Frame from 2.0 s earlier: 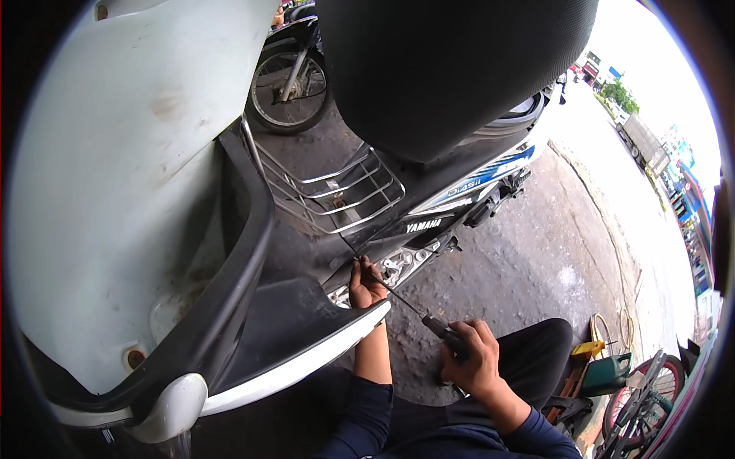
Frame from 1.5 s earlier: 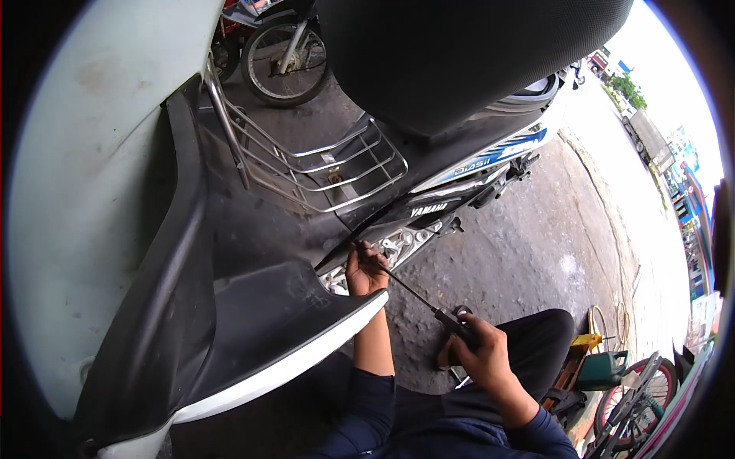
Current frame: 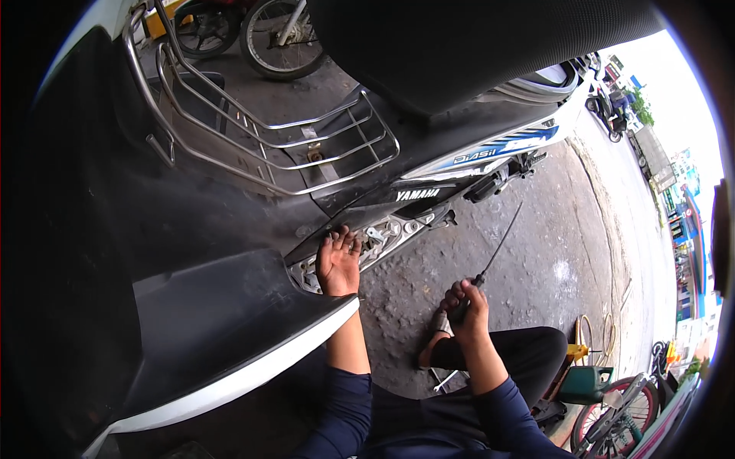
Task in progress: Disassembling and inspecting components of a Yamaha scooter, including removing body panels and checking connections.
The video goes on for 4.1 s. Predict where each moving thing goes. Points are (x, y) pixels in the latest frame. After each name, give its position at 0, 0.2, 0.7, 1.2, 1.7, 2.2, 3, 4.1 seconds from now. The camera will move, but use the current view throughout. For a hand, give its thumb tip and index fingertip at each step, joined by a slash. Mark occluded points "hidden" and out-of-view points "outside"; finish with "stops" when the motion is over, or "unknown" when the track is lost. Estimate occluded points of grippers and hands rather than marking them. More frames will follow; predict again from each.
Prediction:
long screwdriver with black handle: (486, 269) (511, 195) (504, 185) (501, 188) (498, 189) (492, 191) (385, 312) (390, 312)
left hand: (329, 240)/(338, 235) (339, 249)/(337, 246) (327, 256)/(326, 253) (312, 261)/(310, 259) (318, 257)/(321, 251) (309, 252)/(310, 246) (324, 247)/(337, 239) (333, 242)/(345, 235)
right hand: (465, 281)/(466, 281) (492, 190)/(496, 188) (486, 173)/(490, 172) (491, 172)/(494, 175) (483, 176)/(492, 175) (479, 175)/(488, 175) (408, 348)/(400, 320) (415, 350)/(405, 330)

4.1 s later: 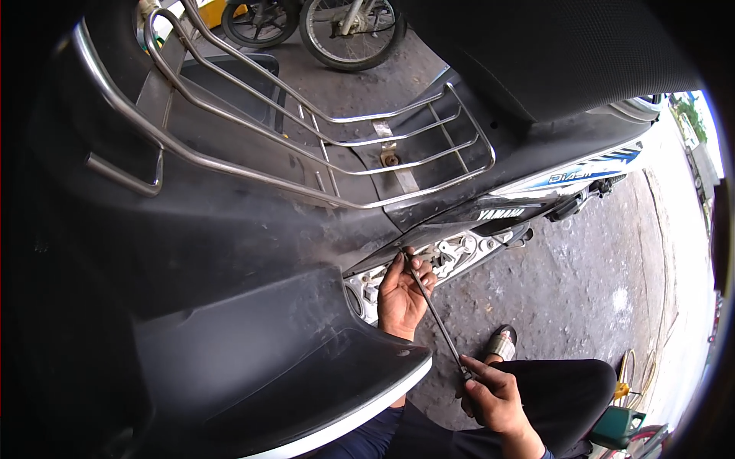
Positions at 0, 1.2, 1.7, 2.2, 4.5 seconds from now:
left hand: (396, 256)/(410, 251) (393, 250)/(410, 243) (393, 245)/(407, 247) (408, 279)/(428, 290) (387, 240)/(398, 241)
right hand: (468, 386)/(462, 361) (467, 380)/(462, 354) (479, 382)/(486, 348) (477, 396)/(479, 373) (487, 391)/(467, 376)

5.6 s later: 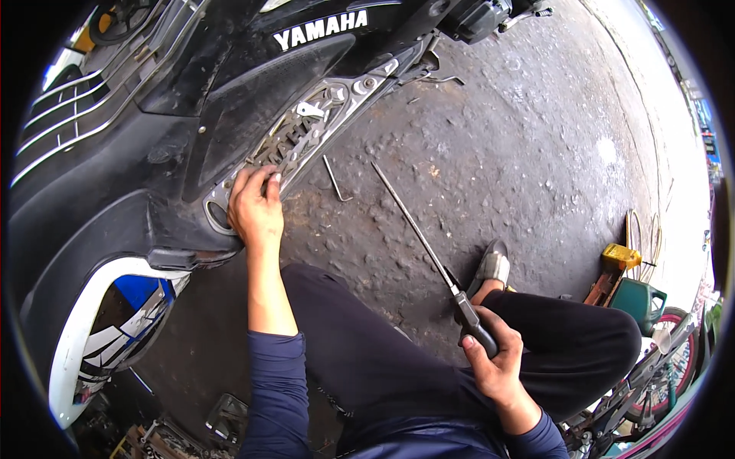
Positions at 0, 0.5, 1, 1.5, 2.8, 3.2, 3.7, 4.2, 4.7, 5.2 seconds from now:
long screwdriver with black handle: (442, 271) (509, 227) (542, 165) (516, 140) (481, 120) (490, 117) (485, 115) (488, 106) (479, 158) (382, 204)
small metal screw: hidden (409, 129) (431, 92) (425, 55) (421, 37) (420, 36) hidden hidden hidden hidden
left hand: (277, 177)/(273, 167) (403, 130)/(413, 119) (421, 80)/(433, 92) (421, 49)/(434, 61) (463, 99)/(466, 96) (478, 95)/(480, 98) (489, 93)/(486, 102) (303, 148)/(295, 158) (272, 186)/(267, 187) (253, 195)/(263, 185)
right hand: (465, 338)/(469, 311) (551, 278)/(549, 246) (572, 206)/(570, 174) (551, 183)/(537, 168) (518, 156)/(496, 148) (544, 161)/(512, 157) (532, 155)/(518, 162) (523, 137)/(521, 147) (508, 205)/(504, 206) (437, 226)/(436, 208)

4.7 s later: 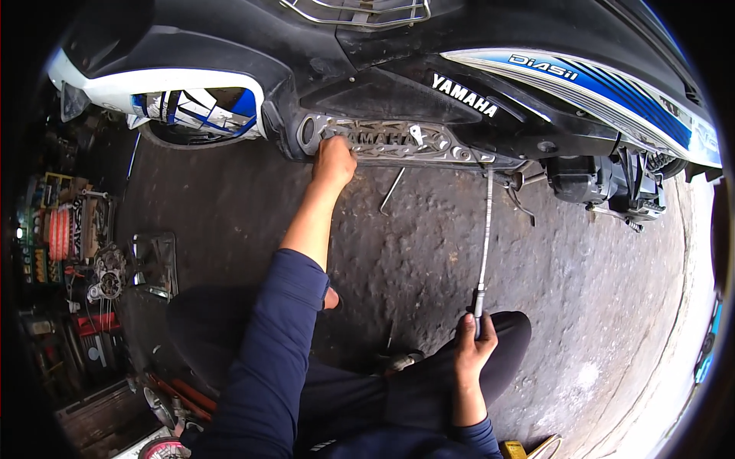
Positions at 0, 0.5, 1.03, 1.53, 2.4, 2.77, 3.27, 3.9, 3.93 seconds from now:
long screwdriver with black handle: (483, 266) (397, 228) (415, 229) (407, 226) (424, 230) (442, 240) (473, 257) (485, 282) (482, 280)
left hand: (352, 152)/(348, 150) (337, 143)/(348, 144) (367, 127)/(359, 126) (349, 132)/(347, 126) (366, 128)/(366, 121) (369, 131)/(363, 130) (409, 128)/(415, 130) (392, 212)/(388, 210) (394, 213)/(389, 212)
right hand: (469, 313)/(467, 313) (412, 275)/(425, 266) (421, 273)/(434, 265) (411, 274)/(425, 267) (428, 281)/(440, 273) (443, 295)/(455, 286) (473, 312)/(485, 302) (478, 331)/(488, 323) (476, 332)/(486, 325)

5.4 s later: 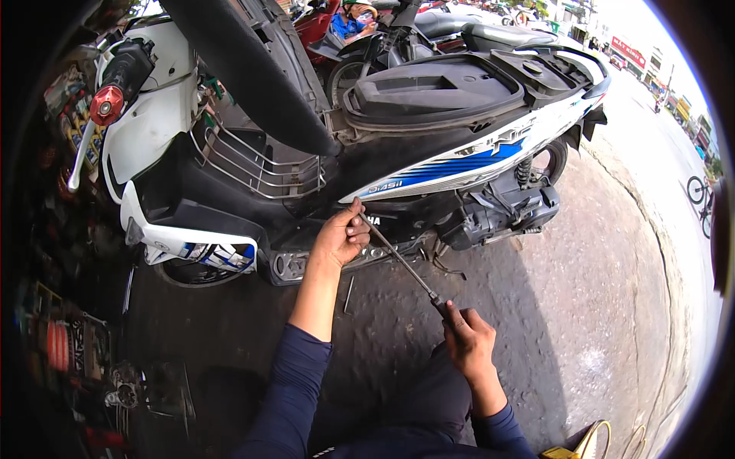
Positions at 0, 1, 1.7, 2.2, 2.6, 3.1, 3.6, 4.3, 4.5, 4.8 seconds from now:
long screwdriver with black handle: (420, 282) (375, 220) (375, 221) (372, 221) (376, 214) (369, 213) (371, 217) (493, 254) (526, 250) (535, 253)
left hand: (353, 198)/(360, 210) (345, 141)/(357, 145) (370, 182)/(381, 194) (369, 181)/(382, 195) (366, 181)/(378, 192) (359, 179)/(370, 189) (362, 177)/(372, 187) (418, 160)/(428, 158) (458, 161)/(467, 161) (487, 168)/(493, 169)
right hand: (448, 326)/(450, 302) (386, 251)/(386, 231) (392, 275)/(402, 260) (382, 275)/(405, 261) (382, 270)/(398, 259) (371, 250)/(389, 240) (362, 260)/(386, 246) (514, 305)/(525, 280) (546, 299)/(553, 273) (549, 297)/(558, 274)

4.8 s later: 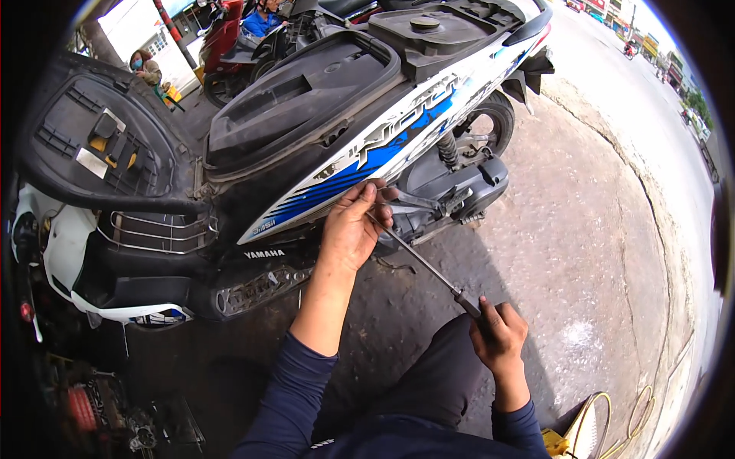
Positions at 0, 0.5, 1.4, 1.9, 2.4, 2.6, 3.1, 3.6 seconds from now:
long screwdriver with black handle: (443, 280) (453, 289) (490, 218) (484, 183) (482, 173) (483, 172) (487, 243) (404, 300)
left hand: (362, 183)/(374, 179) (368, 186)/(382, 184) (410, 76)/(411, 52) (397, 66)/(417, 58) (402, 79)/(422, 69) (412, 83)/(425, 74) (377, 185)/(399, 136) (278, 279)/(269, 277)
right hand: (478, 320)/(484, 296) (478, 337)/(490, 314) (499, 289)/(512, 263) (506, 242)/(513, 217) (503, 226)/(510, 202) (502, 230)/(509, 208) (496, 298)/(496, 278) (436, 335)/(436, 316)

